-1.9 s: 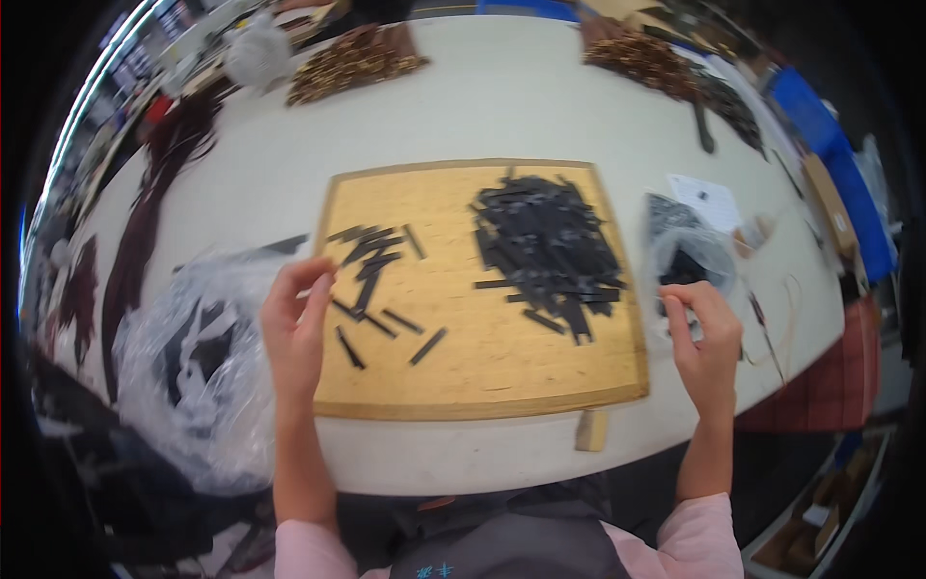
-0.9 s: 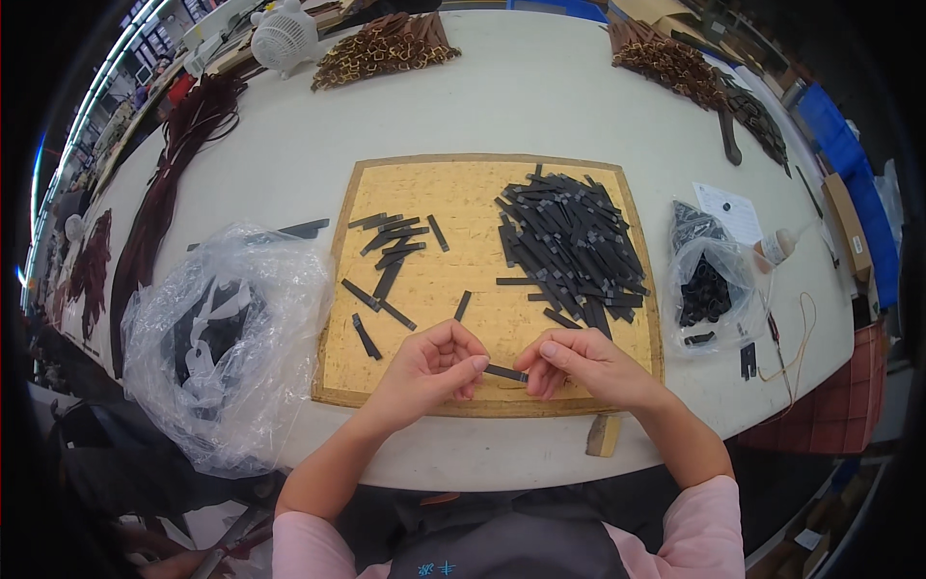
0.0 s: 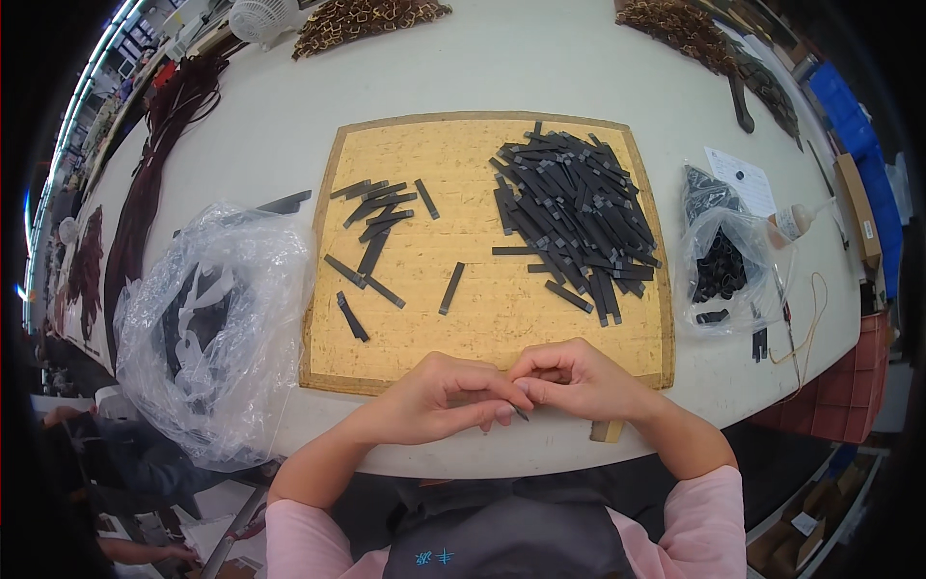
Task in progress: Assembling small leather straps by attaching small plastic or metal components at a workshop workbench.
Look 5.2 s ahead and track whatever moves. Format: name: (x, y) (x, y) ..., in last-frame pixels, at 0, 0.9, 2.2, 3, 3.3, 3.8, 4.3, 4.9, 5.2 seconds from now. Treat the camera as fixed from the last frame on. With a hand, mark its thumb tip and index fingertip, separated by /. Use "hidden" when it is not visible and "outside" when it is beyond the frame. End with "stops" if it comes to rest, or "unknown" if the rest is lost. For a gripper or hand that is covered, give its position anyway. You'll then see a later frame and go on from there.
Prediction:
short black leather strip: (518, 407) (507, 351) (509, 365) (500, 358) stops
left hand: (503, 410)/(524, 402) (493, 361)/(491, 350) (502, 371)/(499, 369) (495, 362)/(490, 362) stops
right hand: (520, 390)/(503, 386) (522, 360)/(515, 345) (518, 369)/(523, 362) (506, 360)/(512, 362) stops

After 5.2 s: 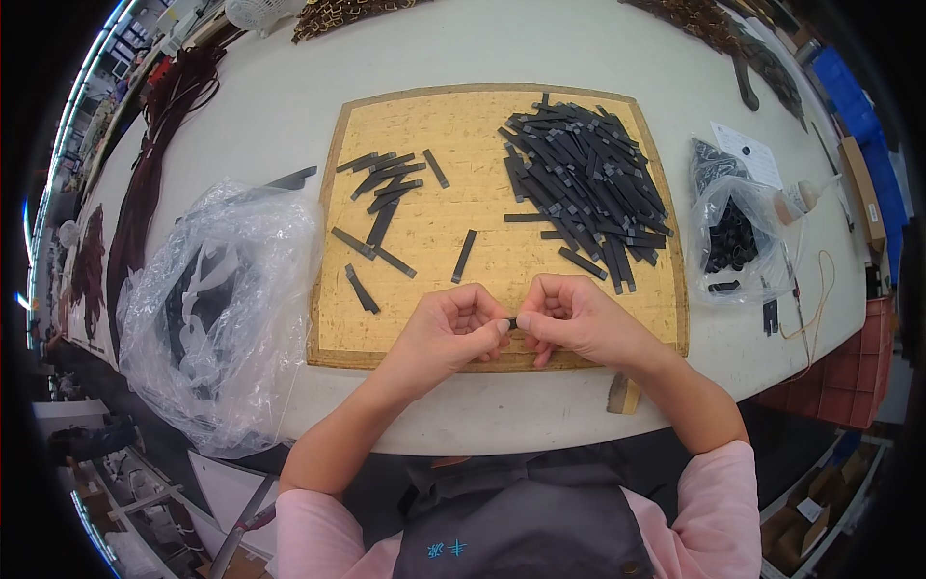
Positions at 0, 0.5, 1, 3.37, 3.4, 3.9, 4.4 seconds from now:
short black leather strip: (512, 323) (517, 328) (526, 339) (527, 336) (528, 336) (531, 346) (526, 332)
left hand: (507, 325)/(502, 325) (514, 338)/(508, 335) (508, 347)/(510, 335) (503, 342)/(509, 327) (504, 342)/(509, 328) (523, 354)/(526, 335) (507, 339)/(518, 321)
right hand: (517, 322)/(528, 327) (523, 334)/(535, 331) (543, 348)/(536, 330) (534, 342)/(542, 337) (534, 341)/(542, 335) (532, 349)/(537, 347) (537, 325)/(523, 329)

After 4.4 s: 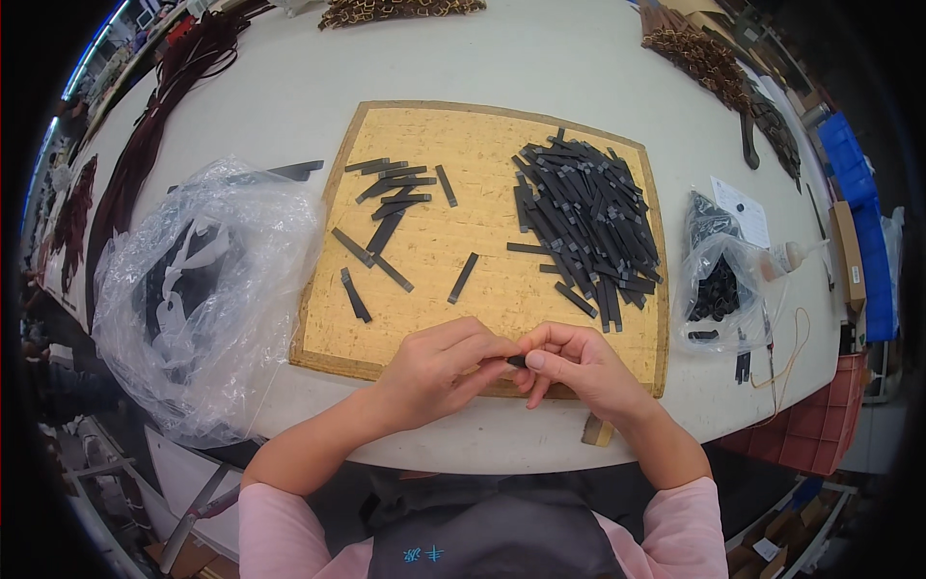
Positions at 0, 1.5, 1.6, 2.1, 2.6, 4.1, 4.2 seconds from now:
short black leather strip: (517, 360) (520, 361) (520, 363) (521, 355) (518, 351) (511, 337) (512, 336)
left hand: (497, 365)/(512, 349) (501, 369)/(511, 356) (506, 371)/(513, 359) (507, 365)/(513, 353) (501, 357)/(515, 341) (501, 343)/(500, 345) (503, 346)/(501, 348)
right hand: (529, 355)/(513, 357) (522, 362)/(520, 357) (521, 364)/(521, 359) (523, 348)/(532, 351) (527, 353)/(528, 343) (517, 337)/(522, 338) (515, 337)/(520, 338)

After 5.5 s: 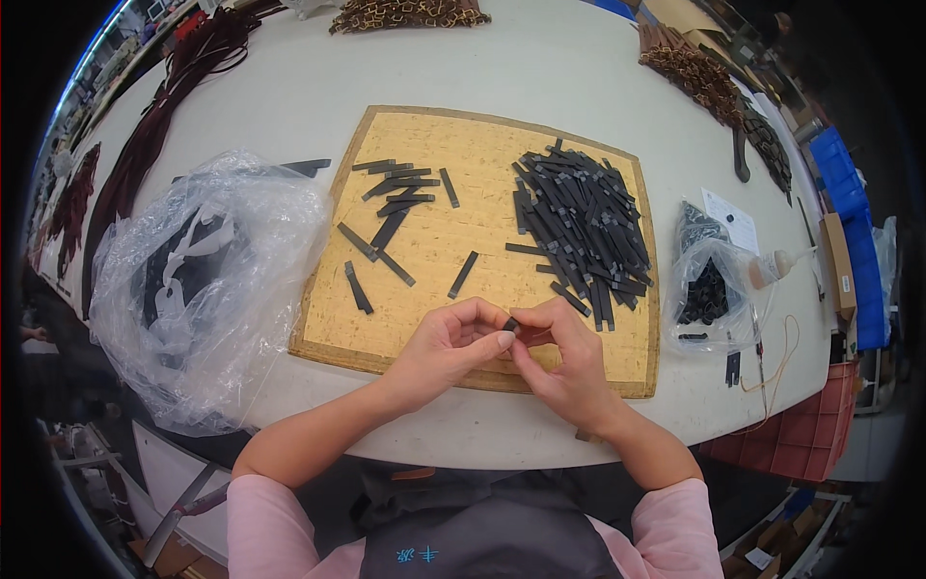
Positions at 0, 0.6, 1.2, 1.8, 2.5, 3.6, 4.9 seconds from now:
short black leather strip: (463, 275) (463, 275) (463, 275) (472, 286) (502, 312) (493, 336) (519, 373)
left hand: (506, 335)/(511, 328) (504, 343)/(504, 338) (499, 331)/(497, 335) (453, 296)/(444, 281) (480, 314)/(487, 313) (474, 340)/(481, 328) (502, 363)/(516, 366)
right hand: (514, 343)/(517, 317) (507, 350)/(511, 326) (506, 346)/(516, 323) (581, 292)/(579, 268) (522, 316)/(520, 302) (511, 337)/(515, 342) (511, 358)/(504, 360)

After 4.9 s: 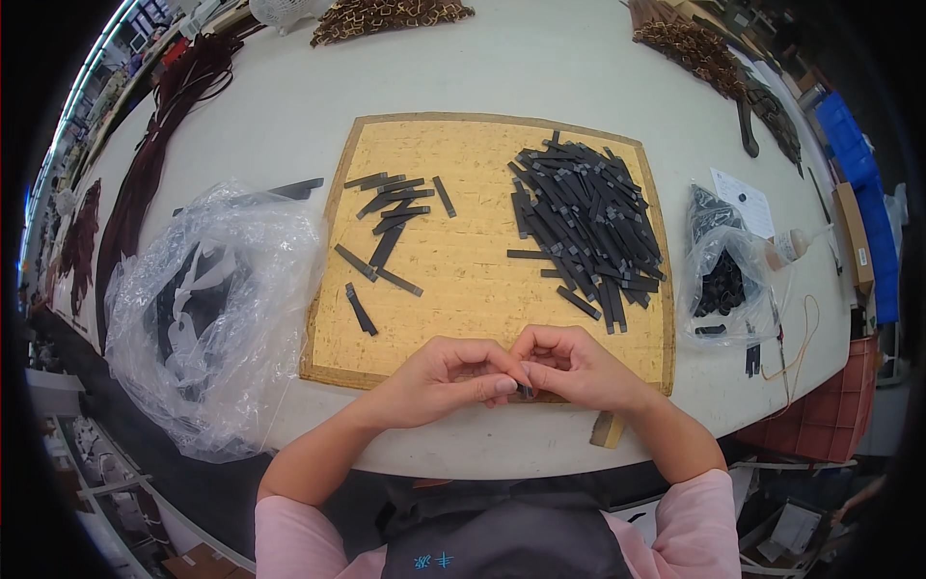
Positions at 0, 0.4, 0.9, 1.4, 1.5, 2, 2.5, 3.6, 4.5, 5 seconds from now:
short black leather strip: (524, 388) (509, 367) (508, 340) (510, 341) (510, 342) (504, 348) (506, 348) (500, 344) stops
left hand: (506, 379)/(522, 380) (499, 371)/(501, 371) (494, 349)/(492, 339) (499, 353)/(495, 341) (499, 352)/(495, 342) (497, 353)/(494, 349) (493, 355)/(491, 351) (494, 347)/(488, 348) (494, 345)/(488, 348) unknown
right hand: (516, 371)/(511, 373) (515, 371)/(501, 359) (518, 347)/(516, 335) (516, 349)/(520, 337) (519, 345)/(519, 336) (519, 357)/(508, 347) (513, 346)/(513, 340) (507, 342)/(513, 346) stops

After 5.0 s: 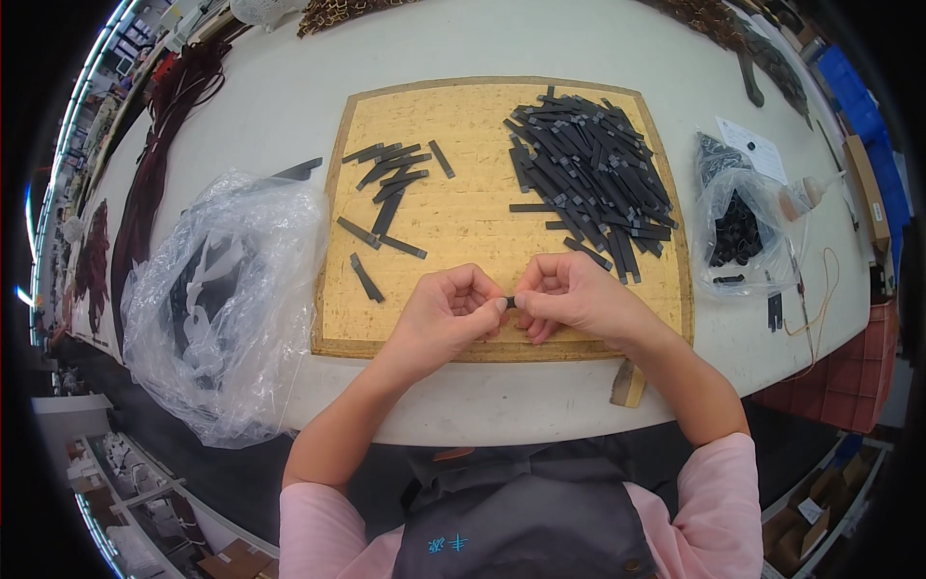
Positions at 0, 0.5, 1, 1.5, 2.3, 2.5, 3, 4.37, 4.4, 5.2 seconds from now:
short black leather strip: (511, 303) (509, 303) (510, 302) (509, 301) (526, 304) (526, 312) stops

